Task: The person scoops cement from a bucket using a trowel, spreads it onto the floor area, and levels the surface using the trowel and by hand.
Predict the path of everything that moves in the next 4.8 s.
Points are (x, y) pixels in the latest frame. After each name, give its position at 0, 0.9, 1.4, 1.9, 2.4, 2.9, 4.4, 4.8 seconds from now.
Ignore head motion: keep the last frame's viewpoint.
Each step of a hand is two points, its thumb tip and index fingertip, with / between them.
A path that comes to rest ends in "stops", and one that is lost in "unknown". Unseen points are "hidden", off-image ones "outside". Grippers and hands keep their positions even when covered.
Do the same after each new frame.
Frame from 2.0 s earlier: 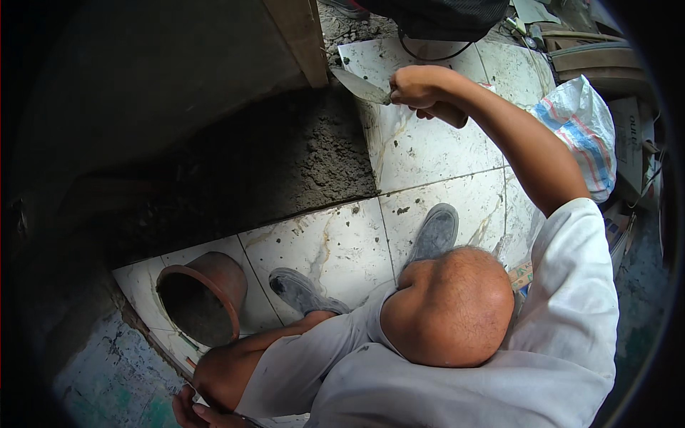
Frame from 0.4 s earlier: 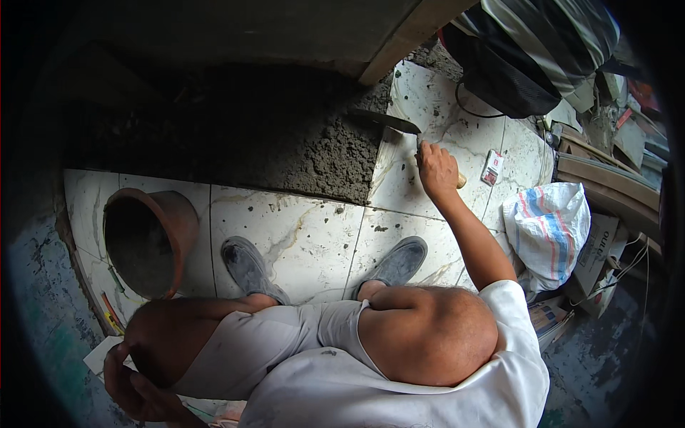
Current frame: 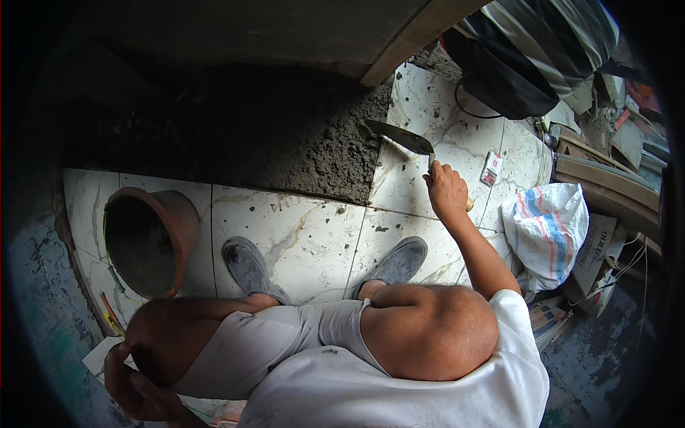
metal trowel with wooden handle: (410, 140) (403, 175) (414, 170) (419, 170) (387, 140) (303, 145) (377, 112) (363, 128)
left hand: (126, 376)/(110, 352) (306, 144)/(306, 130) (332, 140)/(336, 131) (367, 145)/(368, 144) (169, 108)/(171, 87) (117, 229)/(101, 206) (141, 249)/(128, 227) (145, 246)/(132, 224)
right hand: (426, 180)/(435, 171) (405, 214)/(415, 213) (415, 213)/(426, 213) (421, 212)/(430, 216) (387, 193)/(400, 185) (297, 187)/(312, 180) (401, 125)/(418, 136) (391, 138)/(403, 141)

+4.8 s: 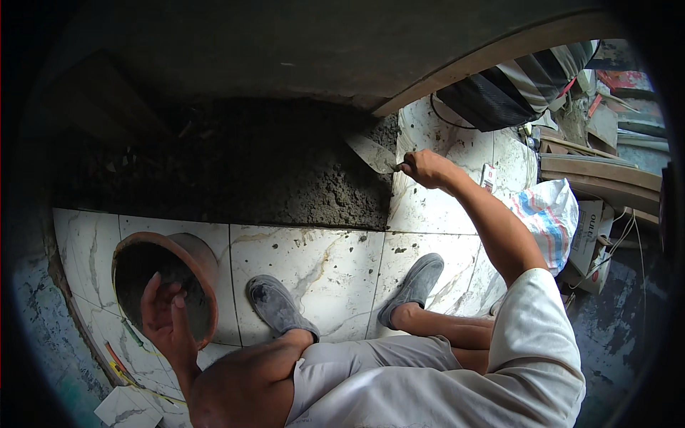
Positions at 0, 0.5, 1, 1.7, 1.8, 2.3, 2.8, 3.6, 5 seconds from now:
metal trowel with wooden handle: (376, 156) (398, 142) (396, 137) (402, 152) (405, 156) (392, 146) (380, 142) (366, 191) (247, 225)
left hand: (177, 296)/(158, 273) (182, 293)/(163, 269) (182, 292)/(163, 268) (175, 298)/(156, 276) (174, 297)/(156, 275) (178, 298)/(160, 276) (183, 301)/(165, 279) (182, 296)/(166, 275) (285, 300)/(287, 294)
right hand: (404, 164)/(413, 166) (431, 162)/(429, 160) (438, 155)/(435, 156) (432, 173)/(438, 170) (431, 169)/(439, 169) (418, 153)/(424, 150) (406, 147)/(412, 143) (398, 197)/(407, 195) (263, 255)/(272, 263)

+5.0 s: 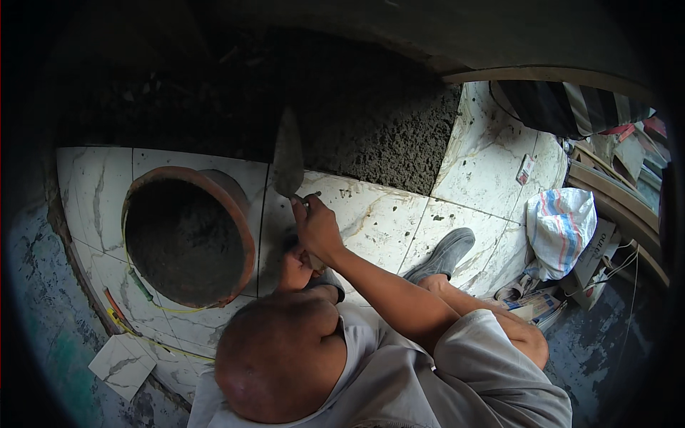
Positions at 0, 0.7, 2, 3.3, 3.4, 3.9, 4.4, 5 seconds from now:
metal trowel with wooden handle: (288, 166) (341, 153) (334, 75) (341, 161) (377, 158) (399, 163) (394, 163) (336, 159)
right hand: (303, 201)/(310, 210) (362, 204)/(371, 194) (371, 101)/(377, 89) (351, 198)/(356, 206) (371, 199)/(369, 207) (386, 193)/(378, 204) (387, 193)/(379, 203) (330, 196)/(326, 208)

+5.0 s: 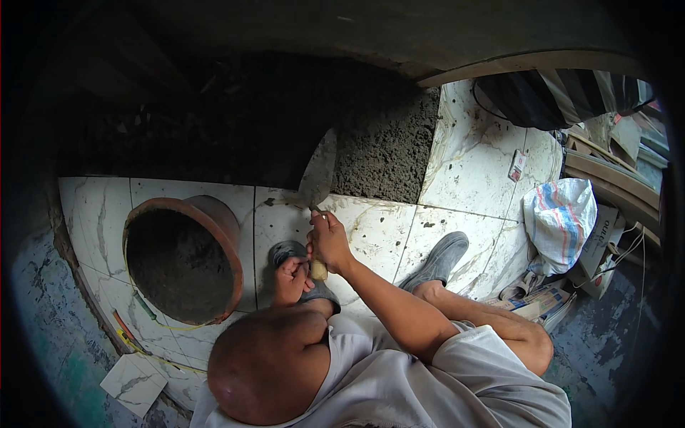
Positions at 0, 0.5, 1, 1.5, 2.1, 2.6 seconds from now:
metal trowel with wooden handle: (318, 178) (319, 179) (315, 172) (286, 180) (374, 195) (352, 180)
right hand: (315, 214)/(313, 225) (321, 214)/(321, 225) (310, 210)/(308, 222) (303, 220)/(308, 231) (401, 219)/(413, 210) (390, 208)/(396, 194)

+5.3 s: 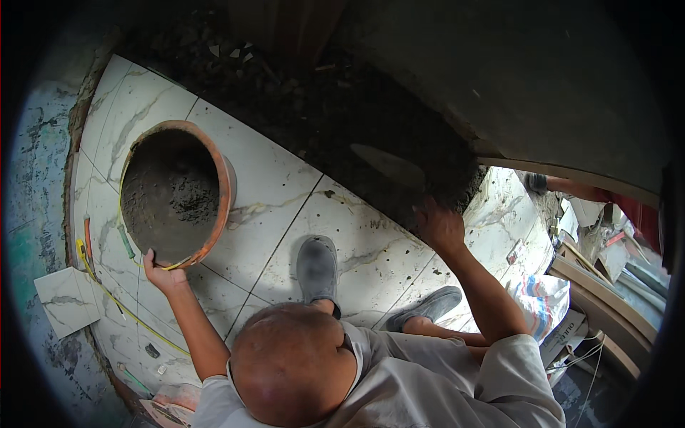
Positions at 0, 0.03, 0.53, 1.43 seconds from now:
metal trowel with wooden handle: (396, 170) (392, 176) (385, 150) (428, 139)
left hand: (148, 249)/(146, 237) (147, 253)/(148, 240) (226, 268)/(225, 256) (314, 265)/(309, 247)
right hand: (415, 213)/(425, 199) (415, 217)/(424, 203) (412, 174)/(423, 170) (409, 168)/(419, 168)

